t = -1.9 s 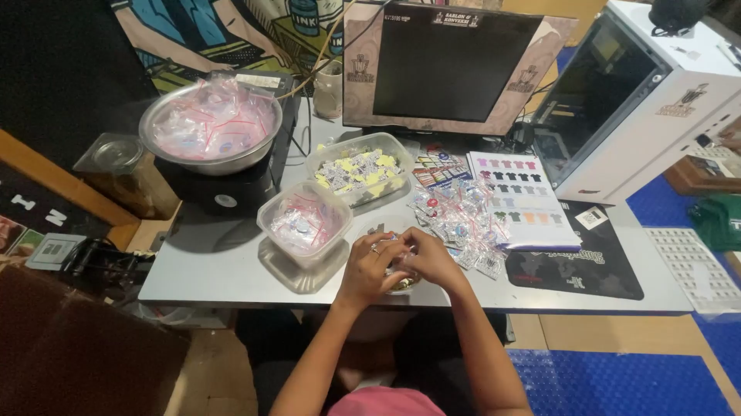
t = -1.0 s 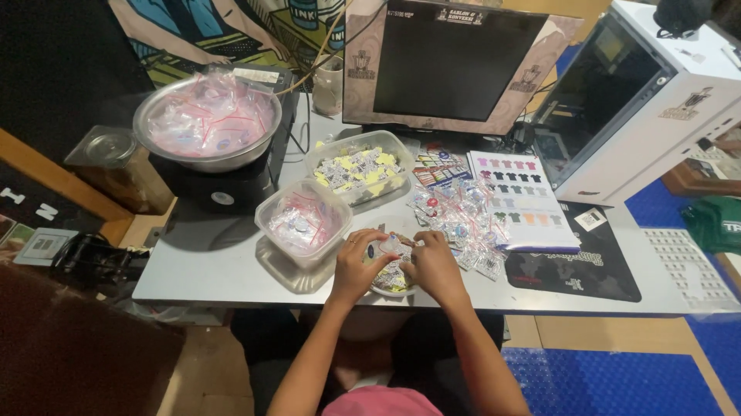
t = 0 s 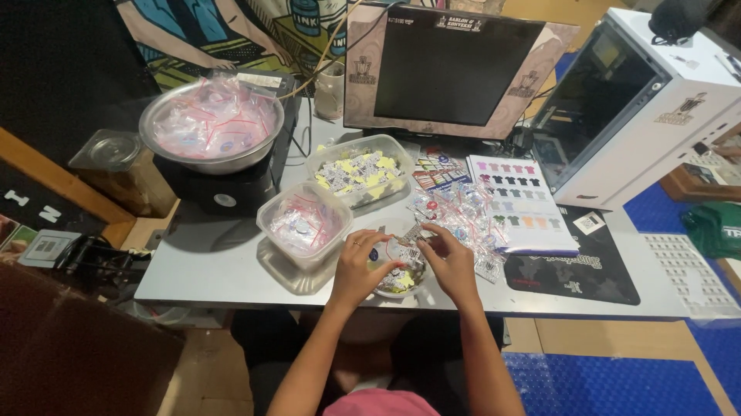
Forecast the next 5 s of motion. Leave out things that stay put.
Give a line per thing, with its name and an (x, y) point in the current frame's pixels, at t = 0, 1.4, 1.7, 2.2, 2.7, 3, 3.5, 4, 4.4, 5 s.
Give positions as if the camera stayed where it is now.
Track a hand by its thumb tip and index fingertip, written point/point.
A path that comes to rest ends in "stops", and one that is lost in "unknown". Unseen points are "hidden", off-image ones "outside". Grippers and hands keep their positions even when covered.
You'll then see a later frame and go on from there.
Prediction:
small printed sticker: (413, 236) (407, 251) (407, 251) hidden hidden hidden hidden hidden hidden hidden
left hand: (401, 263)/(389, 239) (407, 276)/(400, 248) (408, 275)/(400, 247) (408, 275)/(402, 247) (408, 275)/(403, 249) (411, 277)/(407, 249) (410, 277)/(404, 249) (408, 272)/(399, 246) (396, 262)/(386, 241) (395, 266)/(386, 243)
right hand: (418, 244)/(422, 228) (409, 265)/(413, 247) (412, 263)/(413, 245) (400, 263)/(405, 242) (399, 264)/(400, 238) (403, 263)/(403, 242) (402, 267)/(399, 243) (400, 259)/(400, 238) (408, 257)/(401, 242) (407, 259)/(399, 244)

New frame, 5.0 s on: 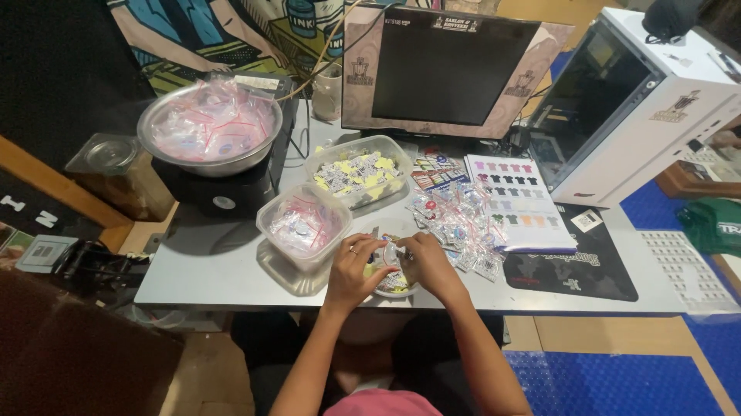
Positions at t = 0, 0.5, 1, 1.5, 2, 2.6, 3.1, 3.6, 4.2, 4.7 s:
small clear zip bag with blue pin: (383, 254) (384, 255) (394, 256) (398, 259) (401, 263) (399, 262) (402, 263) (398, 260) (400, 268) (400, 266)
small printed sticker: hidden (399, 241) (416, 240) (407, 253) hidden hidden hidden hidden hidden hidden
left hand: (396, 266)/(386, 243) (398, 266)/(388, 244) (406, 268)/(393, 244) (410, 272)/(397, 245) (412, 278)/(406, 254) (409, 276)/(404, 251) (414, 280)/(408, 254) (389, 261)/(380, 240) (398, 271)/(396, 264) (395, 267)/(391, 258)
right hand: (406, 259)/(399, 244) (415, 254)/(404, 242) (419, 243)/(422, 237) (405, 262)/(412, 253) (409, 268)/(410, 258) (402, 268)/(416, 248) (399, 270)/(411, 253) (406, 265)/(417, 246) stops

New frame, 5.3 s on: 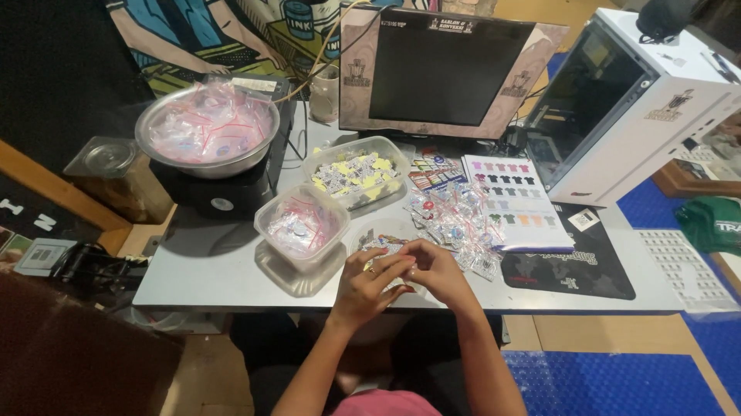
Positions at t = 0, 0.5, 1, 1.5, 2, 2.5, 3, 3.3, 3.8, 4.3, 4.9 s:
small clear zip bag with blue pin: (397, 267) (378, 261) (382, 266) (385, 265) (388, 264) (393, 272) stops
small printed sticker: hidden hidden hidden (412, 249) (409, 258) (401, 272) hidden hidden hidden hidden hidden
left hand: (411, 285)/(412, 263) (394, 279)/(376, 243) (394, 281)/(383, 252) (397, 279)/(385, 250) (400, 280)/(387, 251) (404, 284)/(398, 259) (407, 290)/(402, 263) (414, 297)/(401, 261) (384, 271)/(377, 246) (388, 276)/(379, 247) (392, 276)/(380, 257)
right hand: (403, 277)/(397, 253) (406, 249)/(405, 239) (410, 265)/(403, 247) (419, 251)/(419, 246) (405, 264)/(413, 257) (415, 276)/(407, 269) (404, 278)/(407, 257) (402, 276)/(409, 260) (404, 273)/(417, 260) (402, 277)/(404, 266) (406, 272)/(407, 265)

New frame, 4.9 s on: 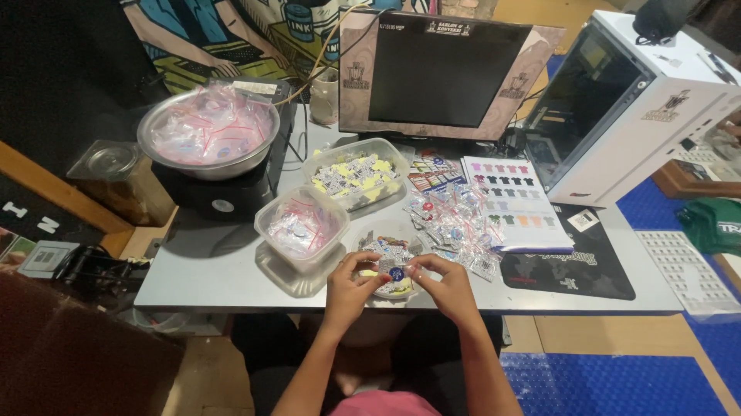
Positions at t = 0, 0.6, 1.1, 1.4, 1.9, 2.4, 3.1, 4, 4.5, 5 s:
small clear zip bag with blue pin: (395, 272) (397, 275) (394, 274) (390, 273) (372, 270) (376, 271) (386, 268) (393, 276) (390, 275) (385, 270)
small printed sticker: hidden hidden hidden hidden hidden hidden (405, 256) (400, 274) hidden hidden
left hand: (392, 276)/(379, 258) (391, 276)/(385, 271) (389, 275)/(387, 260) (407, 297)/(397, 259) (385, 280)/(373, 253) (388, 280)/(378, 254) (398, 280)/(389, 254) (402, 286)/(399, 264) (401, 289)/(396, 263) (376, 269)/(365, 240)
right hand: (405, 272)/(407, 265) (403, 280)/(405, 272) (401, 279)/(402, 268) (399, 279)/(398, 269) (406, 256)/(403, 248) (401, 271)/(408, 261) (415, 261)/(418, 255) (410, 278)/(404, 270) (398, 278)/(401, 253) (399, 274)/(408, 257)

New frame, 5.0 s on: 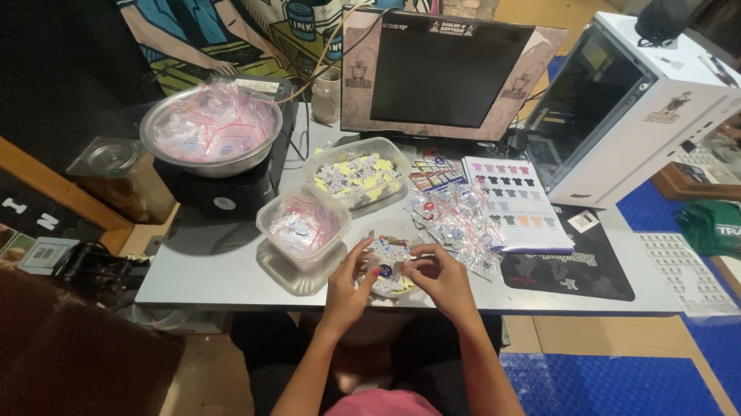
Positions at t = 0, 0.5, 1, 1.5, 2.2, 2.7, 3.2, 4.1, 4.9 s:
small clear zip bag with blue pin: (387, 269) (388, 272) (391, 275) (395, 275) (396, 277) (397, 282) (397, 285) (395, 286) (392, 272)
left hand: (378, 268)/(367, 239) (382, 273)/(370, 242) (390, 282)/(377, 250) (384, 278)/(383, 263) (380, 277)/(385, 270) (386, 283)/(387, 278) (384, 282)/(388, 273) (382, 279)/(383, 276) (387, 277)/(385, 260)
right hand: (400, 273)/(409, 256) (397, 273)/(407, 260) (398, 272)/(401, 264) (401, 273)/(406, 267) (403, 277)/(408, 270) (405, 280)/(404, 271) (400, 281)/(398, 271) (403, 284)/(401, 279) (400, 274)/(400, 263)

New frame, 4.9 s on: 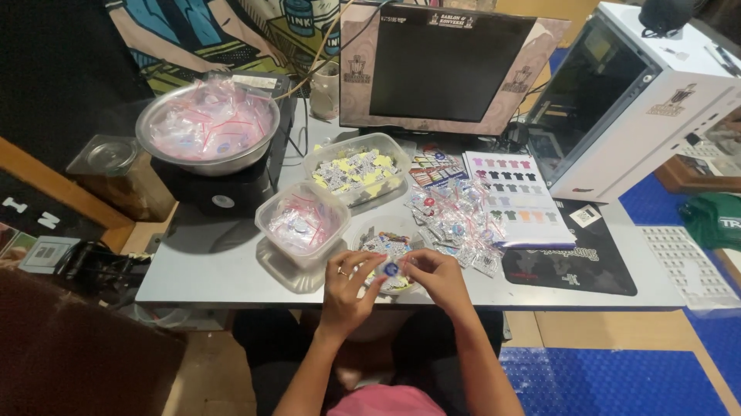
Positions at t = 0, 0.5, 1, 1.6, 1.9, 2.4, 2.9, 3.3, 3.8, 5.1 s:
small clear zip bag with blue pin: (391, 269) (382, 270) (358, 272) (359, 270) (358, 271) (364, 269) (370, 269) (372, 268) (384, 270) (391, 274)
small printed sticker: hidden hidden hidden hidden hidden hidden (397, 240) (408, 239) (407, 254) (401, 270)
left hand: (386, 275)/(384, 257) (389, 281)/(381, 253) (374, 278)/(360, 255) (375, 278)/(362, 255) (375, 278)/(362, 255) (380, 277)/(368, 253) (385, 277)/(373, 252) (387, 278)/(377, 253) (401, 282)/(387, 255) (404, 285)/(398, 258)
right hand: (400, 271)/(399, 260) (388, 260)/(382, 259) (375, 258)/(388, 246) (390, 269)/(398, 269) (378, 273)/(375, 254) (395, 251)/(394, 244) (402, 251)/(399, 242) (413, 245)/(413, 238) (410, 259)/(414, 254) (401, 276)/(404, 268)

